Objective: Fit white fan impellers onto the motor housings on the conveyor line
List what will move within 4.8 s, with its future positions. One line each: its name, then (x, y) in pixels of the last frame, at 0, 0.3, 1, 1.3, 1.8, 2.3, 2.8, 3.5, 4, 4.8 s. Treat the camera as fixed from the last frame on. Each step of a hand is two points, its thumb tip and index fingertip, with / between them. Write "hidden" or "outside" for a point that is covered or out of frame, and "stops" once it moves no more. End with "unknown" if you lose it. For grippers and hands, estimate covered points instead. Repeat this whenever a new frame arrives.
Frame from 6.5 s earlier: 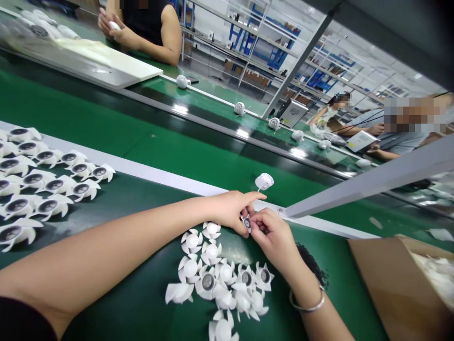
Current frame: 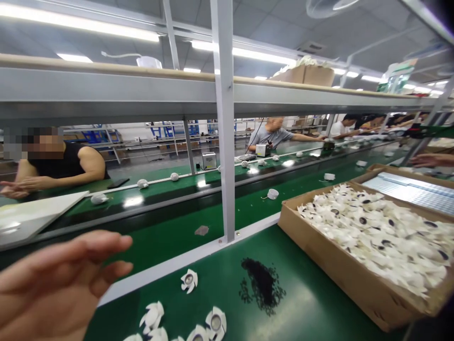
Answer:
white fan impeller: (152, 316) (152, 316) (152, 316) (152, 316) (152, 316) (152, 316) (152, 316) (152, 316) (151, 319) (181, 279)
white motor housing with wire: (272, 194) (272, 194) (272, 194) (272, 194) (272, 194) (244, 199) (189, 249) (173, 264) (187, 259) (188, 227)

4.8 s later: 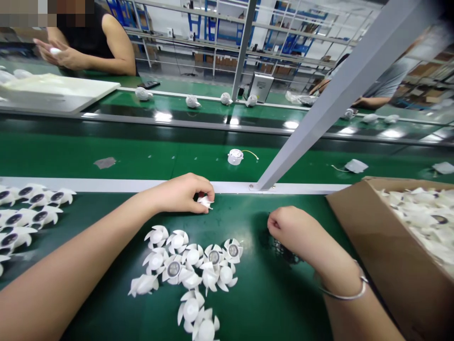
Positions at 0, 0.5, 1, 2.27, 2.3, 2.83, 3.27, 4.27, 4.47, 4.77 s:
white fan impeller: (205, 202) (218, 199) (212, 209) (219, 220) (219, 219) (217, 219) (217, 218) hidden hidden hidden
white fan impeller: (214, 256) (214, 256) (214, 256) (214, 256) (214, 256) (214, 256) (214, 256) (214, 256) (215, 258) (218, 228)
white motor housing with wire: (355, 166) (355, 166) (355, 166) (355, 166) (355, 166) (305, 162) (255, 209) (228, 184) (230, 161) (230, 161)
left hand: (209, 209)/(210, 206) (214, 216)/(220, 214) (213, 219)/(223, 207) (212, 236)/(226, 214) (212, 236)/(226, 214) (210, 236)/(228, 212) (218, 214)/(229, 198) (216, 226)/(207, 211) (218, 259)/(213, 223) (222, 229)/(215, 217)
right hand: (278, 223)/(279, 235) (282, 229)/(272, 233) (269, 220)/(265, 223) (267, 207)/(261, 204) (278, 199)/(274, 195) (296, 163)/(310, 161) (257, 207)/(255, 202) (246, 202)/(245, 189) (261, 211)/(261, 216) (267, 226)/(268, 239)

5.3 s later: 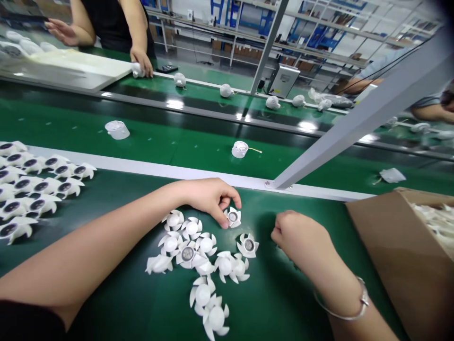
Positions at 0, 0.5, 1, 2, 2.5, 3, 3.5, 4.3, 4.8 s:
white motor housing with wire: (392, 175) (392, 175) (392, 175) (392, 175) (392, 175) (392, 175) (392, 175) (328, 161) outside
left hand: (232, 231)/(238, 211) (228, 229)/(234, 218) (227, 229)/(234, 218) (229, 232)/(236, 214) (231, 231)/(236, 212) (231, 230)/(234, 212) (233, 228)/(235, 211) (229, 233)/(235, 211) (236, 222)/(243, 198)
right hand: (285, 229)/(286, 237) (240, 220)/(238, 224) (237, 223)/(233, 224) (309, 185)/(302, 188) (310, 185)/(303, 186) (311, 184)/(303, 186) (325, 165)/(344, 166) (302, 161)/(307, 162) (371, 163)/(376, 162)

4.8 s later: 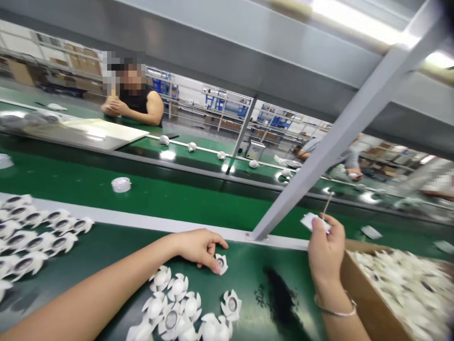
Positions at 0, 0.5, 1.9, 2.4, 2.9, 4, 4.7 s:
white fan impeller: (231, 304) (231, 304) (231, 304) (231, 304) (230, 292) (227, 274) (223, 272)
white motor housing with wire: (314, 223) (237, 256) (227, 270) (227, 234) (198, 195) stops
left hand: (220, 276)/(228, 252) (229, 242)/(225, 246) (230, 256)/(224, 251) (221, 232)/(209, 241) (226, 293)/(236, 291) (217, 277)/(229, 262) (219, 274)/(229, 261)
right hand: (309, 221)/(315, 220) (230, 279)/(237, 264) (217, 280)/(218, 266) (238, 248)/(233, 231) (271, 291)/(268, 292) (227, 272)/(227, 276) (272, 240)/(277, 226)

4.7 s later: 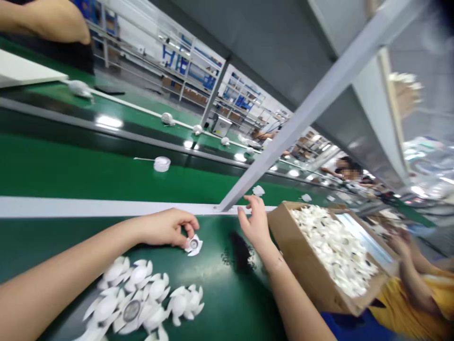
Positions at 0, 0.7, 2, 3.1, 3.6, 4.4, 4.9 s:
white fan impeller: (193, 301) (193, 301) (193, 301) (193, 301) (193, 301) (202, 264) (193, 233)
white motor housing with wire: (258, 190) (254, 188) (205, 240) (194, 241) (202, 247) (205, 187) (205, 187)
left hand: (190, 248)/(199, 233) (197, 244)/(200, 233) (200, 224)/(199, 220) (198, 235)/(200, 224) (184, 249)/(173, 242) (196, 279)/(202, 265) (198, 244)/(203, 230)
right hand: (239, 208)/(243, 196) (249, 186)/(256, 183) (192, 260)/(196, 241) (197, 251)/(194, 241) (199, 251)/(198, 239) (237, 244)/(238, 254) (235, 247)/(234, 252)

